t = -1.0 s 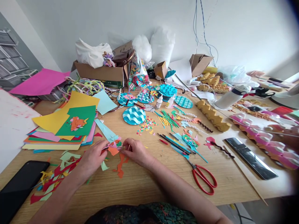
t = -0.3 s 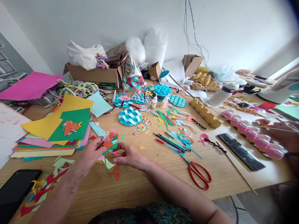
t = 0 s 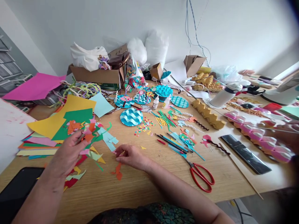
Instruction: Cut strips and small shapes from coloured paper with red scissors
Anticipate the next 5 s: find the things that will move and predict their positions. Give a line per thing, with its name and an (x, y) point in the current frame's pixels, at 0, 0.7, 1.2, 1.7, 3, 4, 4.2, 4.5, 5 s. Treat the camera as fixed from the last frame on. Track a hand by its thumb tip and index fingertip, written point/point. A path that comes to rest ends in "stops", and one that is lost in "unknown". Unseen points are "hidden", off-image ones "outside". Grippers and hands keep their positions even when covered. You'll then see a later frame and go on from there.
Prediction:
bunch of orange and pink paper scraps: (89, 133) (94, 143) (101, 158) (101, 159) (99, 155) (97, 156) (97, 156) hidden hidden
jagged orange paper offcut: (118, 171) (118, 171) (118, 171) (118, 171) (106, 175) (93, 172) (95, 171) (99, 170) (96, 171)
small pink paper scrap: (115, 153) (117, 152) (118, 152) (118, 152) hidden (113, 162) (107, 161) hidden hidden
small yellow paper scrap: (143, 147) (143, 147) (143, 147) (143, 147) (143, 147) (137, 153) (127, 154) (119, 160) (119, 160)
small orange paper triangle: hidden hidden (125, 162) (125, 162) (119, 178) (124, 162) (124, 163) (120, 168) (120, 168)
left hand: (95, 138)/(93, 134) (86, 147)/(91, 143) (96, 161)/(98, 149) (95, 143)/(101, 145) (97, 158)/(103, 154) (113, 192)/(123, 176) (107, 192)/(113, 172) (100, 171)/(106, 166) (120, 132)/(125, 131)
right hand: (116, 161)/(114, 155) (122, 153)/(120, 155) (125, 152)/(122, 154) (127, 148)/(124, 152) (114, 174)/(110, 156) (140, 167)/(139, 152) (126, 177)/(125, 158) (129, 163)/(128, 158) (121, 158)/(121, 159)

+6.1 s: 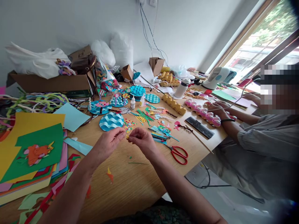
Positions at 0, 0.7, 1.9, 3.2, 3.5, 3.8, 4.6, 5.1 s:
red-handled scissors: (177, 153) (177, 153) (177, 153) hidden (176, 152) (176, 153) (149, 161) (149, 158)
narrow yellow paper strip: (127, 137) (139, 153) (144, 157) (139, 144) (129, 133) (128, 130) (135, 136) (140, 141)
left hand: (126, 133)/(128, 135) (136, 153)/(137, 157) (143, 157)/(143, 160) (139, 147)/(135, 150) (131, 139)/(127, 138) (128, 137)/(125, 136) (134, 142)/(131, 142) (138, 144)/(135, 145)
right hand: (128, 138)/(131, 137) (156, 131)/(154, 133) (161, 123)/(162, 126) (165, 149)/(163, 148) (175, 150)/(177, 152) (177, 153)/(180, 157) (143, 160)/(148, 162) (142, 155)/(148, 160)

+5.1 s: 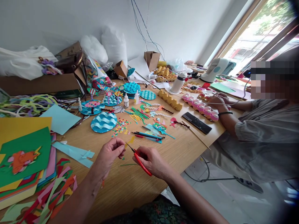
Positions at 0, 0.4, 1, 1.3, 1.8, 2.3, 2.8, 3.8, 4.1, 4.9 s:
red-handled scissors: (139, 160) (143, 160) (132, 138) (127, 136) (121, 153) (121, 153) (121, 153) (121, 156) (121, 156) (121, 159)
narrow yellow paper strip: (129, 142) (128, 145) (123, 143) (117, 140) (107, 136) (110, 136) (110, 137) (107, 140) (106, 141) (108, 144)
left hand: (127, 146)/(124, 146) (128, 147)/(126, 147) (124, 145)/(123, 145) (119, 142)/(119, 143) (110, 137)/(108, 138) (112, 139)/(112, 139) (112, 140)/(111, 139) (108, 141)/(106, 142) (107, 142)/(105, 142) (110, 145)/(109, 147)
right hand: (132, 157)/(139, 162) (136, 158)/(142, 163) (122, 145)/(128, 138) (118, 142)/(123, 137) (115, 153)/(123, 153) (116, 150)/(122, 152) (115, 152)/(124, 154) (114, 155)/(126, 157) (114, 156)/(126, 157) (115, 159)/(125, 159)

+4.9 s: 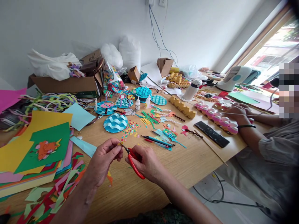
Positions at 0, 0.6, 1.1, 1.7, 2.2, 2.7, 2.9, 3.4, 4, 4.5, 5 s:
red-handled scissors: (132, 160) (133, 161) (133, 160) (133, 163) (135, 163) (134, 164) (134, 165) (132, 144) (134, 139) (132, 143) (130, 157)
narrow yellow paper strip: (121, 144) (120, 144) (120, 144) (122, 148) (121, 148) (120, 148) (117, 148) (121, 150) (124, 143) (123, 143) (120, 141)
left hand: (124, 145)/(122, 147) (121, 145)/(120, 146) (121, 145)/(120, 146) (124, 150)/(123, 151) (124, 149)/(122, 151) (119, 148)/(119, 150) (117, 148)/(117, 150) (122, 151)/(120, 154) (126, 144)/(125, 147) (123, 145)/(123, 148) (121, 141)/(120, 143)
right hand: (126, 159)/(135, 161) (126, 160)/(136, 162) (126, 160)/(135, 162) (127, 162)/(135, 164) (128, 163)/(137, 164) (127, 164)/(137, 165) (127, 165)/(136, 166) (121, 152)/(126, 146) (125, 144)/(129, 139) (125, 147)/(129, 144) (125, 155)/(131, 157)

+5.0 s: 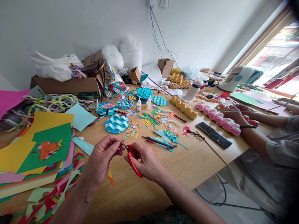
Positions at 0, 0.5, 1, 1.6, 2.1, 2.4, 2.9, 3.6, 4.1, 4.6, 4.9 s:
red-handled scissors: (131, 158) (131, 158) (132, 159) (134, 162) (152, 142) (151, 142) (153, 141) (152, 140) (152, 146) (154, 153) (157, 152)
small yellow paper piece: hidden hidden hidden hidden (140, 148) (140, 148) (140, 147) (141, 144) (146, 158) (146, 160) (145, 157)
left hand: (122, 142)/(122, 143) (122, 144)/(123, 145) (122, 145)/(122, 145) (117, 145)/(116, 146) (129, 132)/(129, 135) (129, 131)/(131, 134) (136, 146)/(140, 145) (139, 143)/(140, 145) (141, 150)/(142, 151) (142, 159)/(146, 160) (143, 153)/(145, 156)
right hand: (126, 156)/(133, 158) (127, 157)/(134, 158) (128, 159)/(136, 160) (129, 161)/(137, 163) (148, 138)/(151, 143) (148, 138)/(151, 143) (149, 137)/(152, 141) (145, 144)/(148, 142) (146, 150)/(149, 147) (152, 155)/(154, 155) (151, 154)/(154, 153)

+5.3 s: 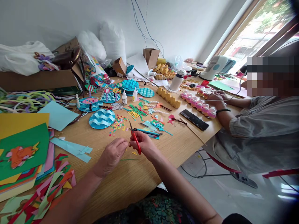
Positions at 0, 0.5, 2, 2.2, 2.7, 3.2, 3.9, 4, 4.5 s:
red-handled scissors: (135, 139) (134, 138) (147, 157) (146, 142) (126, 130) (117, 142) (114, 143) (114, 143) (117, 145)
small yellow paper piece: (129, 142) (127, 140) (127, 142) (124, 141) (118, 136) (102, 125) (101, 125) (101, 125) (102, 127)
left hand: (125, 145)/(130, 146) (128, 142)/(126, 145) (130, 142)/(128, 145) (126, 142)/(124, 144) (119, 138)/(119, 140) (100, 124)/(101, 127) (100, 125)/(102, 128) stops
right hand: (127, 142)/(133, 139) (129, 139)/(133, 138) (140, 153)/(145, 159) (136, 149)/(141, 145) (116, 135)/(123, 132) (110, 138)/(118, 139) (108, 140)/(114, 140) (109, 140)/(115, 141) (109, 142)/(119, 144)

